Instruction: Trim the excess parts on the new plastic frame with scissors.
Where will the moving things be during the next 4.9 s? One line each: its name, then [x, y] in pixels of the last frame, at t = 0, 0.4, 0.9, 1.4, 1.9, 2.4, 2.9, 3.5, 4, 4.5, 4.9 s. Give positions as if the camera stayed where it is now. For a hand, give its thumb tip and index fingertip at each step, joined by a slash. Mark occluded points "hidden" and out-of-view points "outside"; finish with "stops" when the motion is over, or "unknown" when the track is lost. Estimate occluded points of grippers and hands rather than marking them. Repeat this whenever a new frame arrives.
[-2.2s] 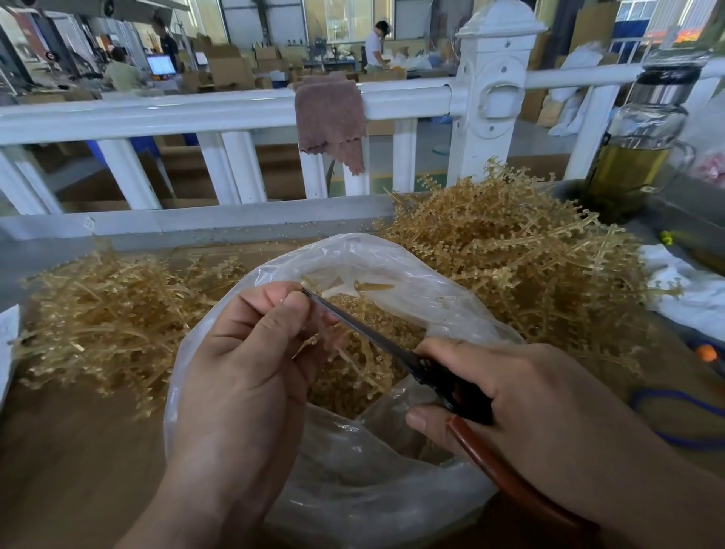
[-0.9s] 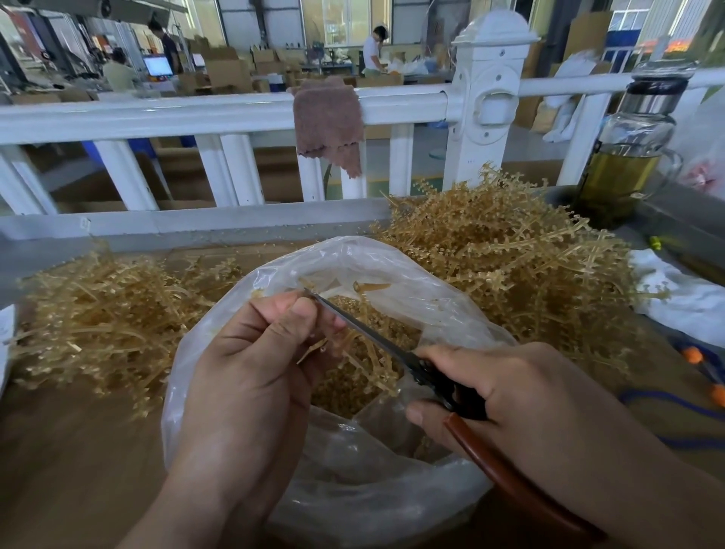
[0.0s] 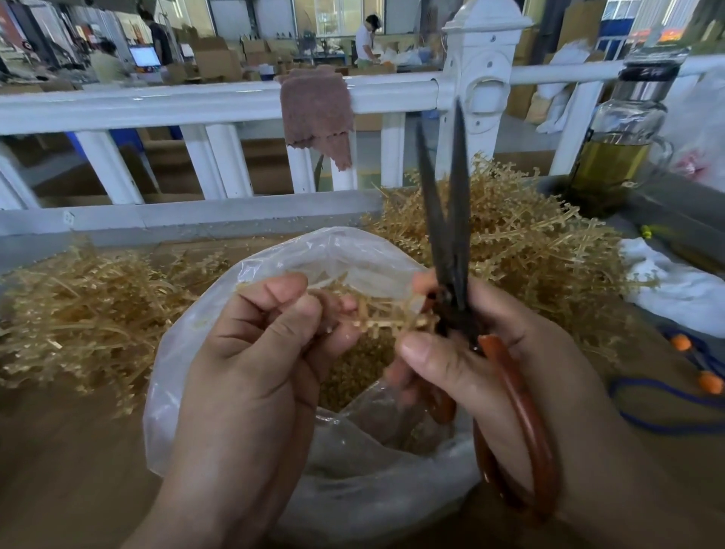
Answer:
red-handled scissors: [455, 311] [511, 279] [505, 282] [497, 286] [473, 308] [440, 346] [440, 352] stops
amber branched plastic frame: [372, 314] [419, 323] [397, 331] [376, 339] [305, 318] [292, 305] [289, 301] [294, 300] stops
left hand: [318, 307]/[309, 290] [453, 394]/[407, 321] [458, 357]/[372, 268] [421, 365]/[409, 350] [317, 312]/[289, 320] [295, 307]/[304, 303] [297, 297]/[305, 298] [294, 303]/[310, 300] [305, 311]/[304, 297] [296, 299]/[310, 301] [295, 295]/[309, 300]
right hand: [409, 350]/[407, 276] [443, 319]/[461, 245] unknown

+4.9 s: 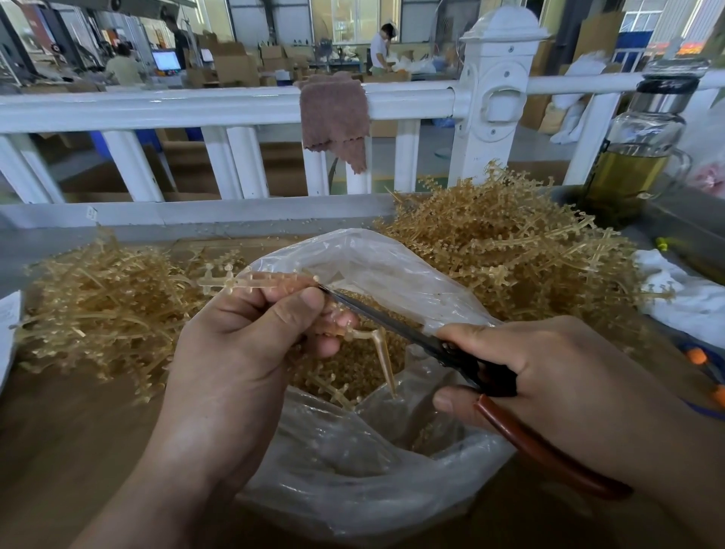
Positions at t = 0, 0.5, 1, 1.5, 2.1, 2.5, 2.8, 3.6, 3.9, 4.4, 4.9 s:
amber branched plastic frame: [314, 297] [313, 299] [316, 302] [315, 301] [320, 305] [326, 315] [326, 314] [330, 317] [331, 311] stops
left hand: [314, 291]/[326, 297] [313, 297]/[327, 305] [314, 298]/[321, 306] [315, 298]/[328, 309] [340, 304]/[331, 307] [328, 303]/[349, 322] [327, 306]/[347, 325] [335, 306]/[342, 326] [341, 305]/[335, 316] [343, 312]/[334, 315] [341, 314]/[335, 318]
right hand: [440, 406]/[423, 321] [438, 406]/[424, 346] [444, 407]/[426, 339] [440, 408]/[430, 347] [439, 396]/[434, 353] [439, 396]/[431, 333] [443, 396]/[424, 337] [438, 404]/[425, 332] [440, 402]/[432, 352] [440, 403]/[427, 334] [441, 407]/[420, 330]

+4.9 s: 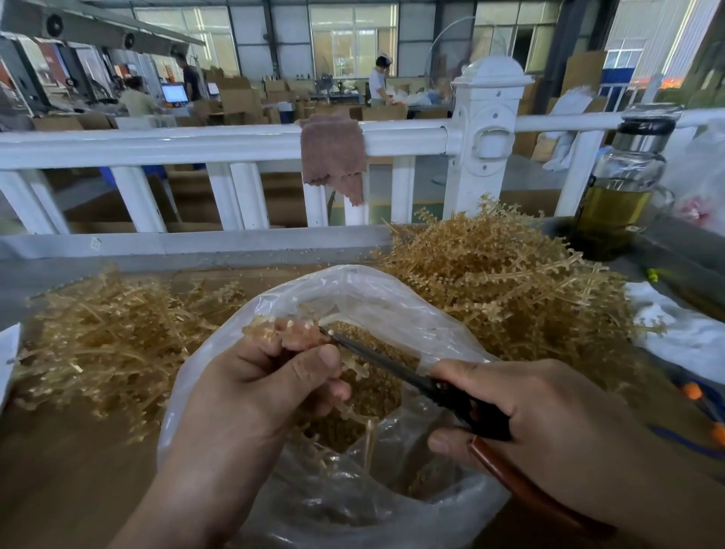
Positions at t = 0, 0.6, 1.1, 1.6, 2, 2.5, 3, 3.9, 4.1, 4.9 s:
amber branched plastic frame: [332, 351] [334, 354] [327, 350] [327, 355] [329, 362] [332, 365] [340, 358] [343, 366] stops
left hand: [336, 355]/[331, 356] [350, 362]/[344, 372] [320, 336]/[331, 350] [335, 344]/[325, 344] [322, 347]/[325, 346] [322, 348]/[327, 356] [320, 344]/[330, 356] [350, 358]/[330, 362] [331, 355]/[333, 362] [323, 331]/[325, 360]
right hand: [433, 451]/[414, 368] [431, 446]/[411, 373] [430, 450]/[417, 375] [432, 452]/[420, 374] [434, 450]/[422, 373] [442, 445]/[424, 376] [438, 442]/[422, 374] [441, 444]/[420, 382] [440, 440]/[423, 379] [434, 448]/[420, 372]

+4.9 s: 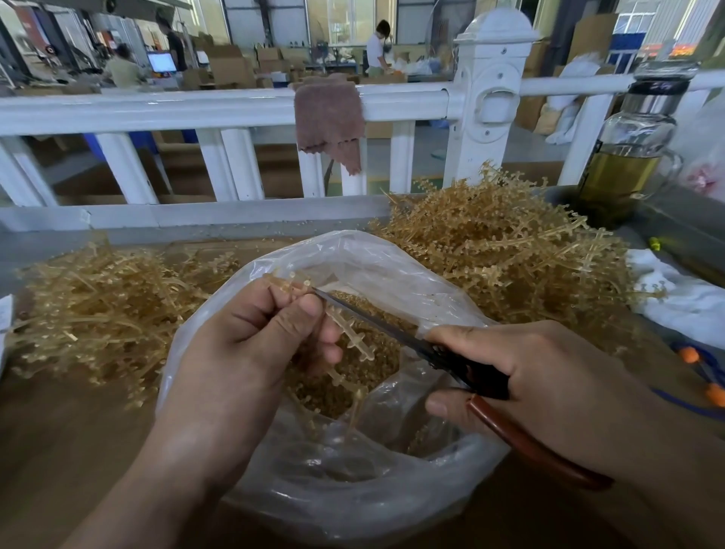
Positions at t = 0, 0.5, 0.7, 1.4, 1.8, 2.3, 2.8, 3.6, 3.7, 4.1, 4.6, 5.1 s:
amber branched plastic frame: [342, 326] [343, 330] [344, 333] [348, 335] [342, 327] [342, 344] [343, 356] [345, 350] [347, 350] [348, 355] [346, 352] [346, 335]
left hand: [318, 295]/[321, 324] [314, 305]/[319, 330] [318, 305]/[322, 328] [335, 308]/[328, 335] [304, 292]/[315, 312] [327, 301]/[316, 332] [334, 318]/[332, 350] [324, 306]/[329, 343] [327, 307]/[332, 345] [332, 310]/[336, 349] [326, 304]/[335, 346] [319, 302]/[323, 308]
right hand: [431, 407]/[418, 336] [431, 404]/[417, 347] [432, 406]/[418, 341] [438, 396]/[422, 348] [430, 403]/[420, 338] [435, 404]/[415, 335] [436, 407]/[412, 343] [436, 403]/[414, 351] [435, 400]/[414, 350] [440, 393]/[419, 345] [437, 396]/[418, 352] [424, 388]/[427, 354]

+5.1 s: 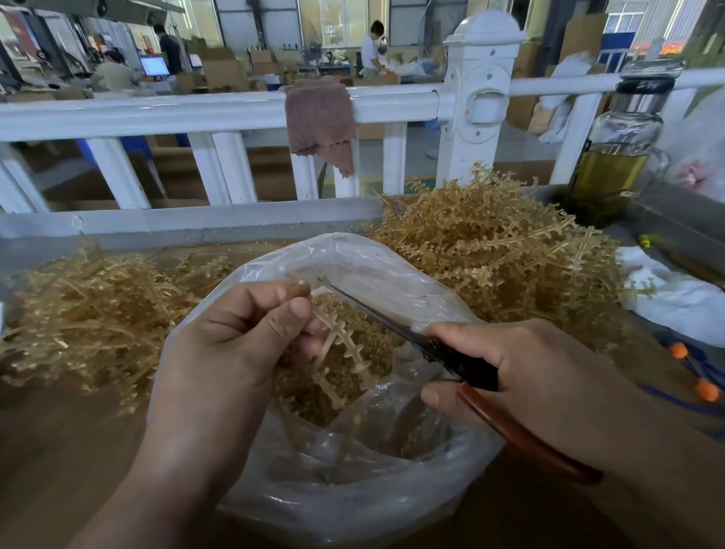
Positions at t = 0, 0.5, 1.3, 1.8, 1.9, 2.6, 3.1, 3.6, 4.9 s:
red-handled scissors: [442, 352] [433, 360] [435, 356] [431, 357] [427, 356] [434, 334] [487, 290] [481, 297] [424, 360]
amber branched plastic frame: [338, 337] [335, 341] [344, 343] [341, 338] [339, 337] [348, 345] [392, 325] [385, 324] [262, 269]
left hand: [309, 305]/[314, 310] [296, 301]/[304, 321] [307, 300]/[314, 327] [301, 299]/[310, 323] [302, 297]/[309, 324] [319, 307]/[323, 333] [399, 376]/[387, 335] [387, 348]/[393, 356] [283, 303]/[258, 297]
right hand: [415, 388]/[419, 354] [422, 410]/[406, 333] [419, 393]/[409, 340] [417, 395]/[401, 342] [414, 396]/[400, 338] [394, 375]/[385, 310] [435, 326]/[437, 268] [432, 327]/[432, 277] [403, 411]/[405, 355]

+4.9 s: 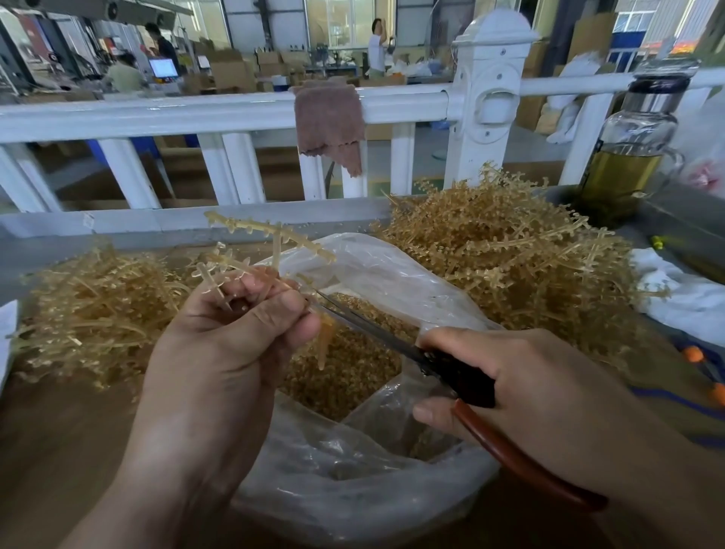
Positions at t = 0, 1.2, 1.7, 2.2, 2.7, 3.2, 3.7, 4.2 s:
left hand: [296, 303]/[271, 298] [308, 306]/[283, 294] [308, 305]/[279, 295] [306, 303]/[284, 299] [311, 309]/[281, 295] [312, 308]/[282, 294] [312, 311]/[281, 296] [306, 307]/[274, 302]
right hand: [416, 414]/[416, 357] [427, 411]/[425, 334] [425, 402]/[402, 330] [424, 404]/[398, 331] [421, 409]/[414, 342] [422, 407]/[421, 357] [419, 402]/[414, 358] [415, 402]/[420, 353]

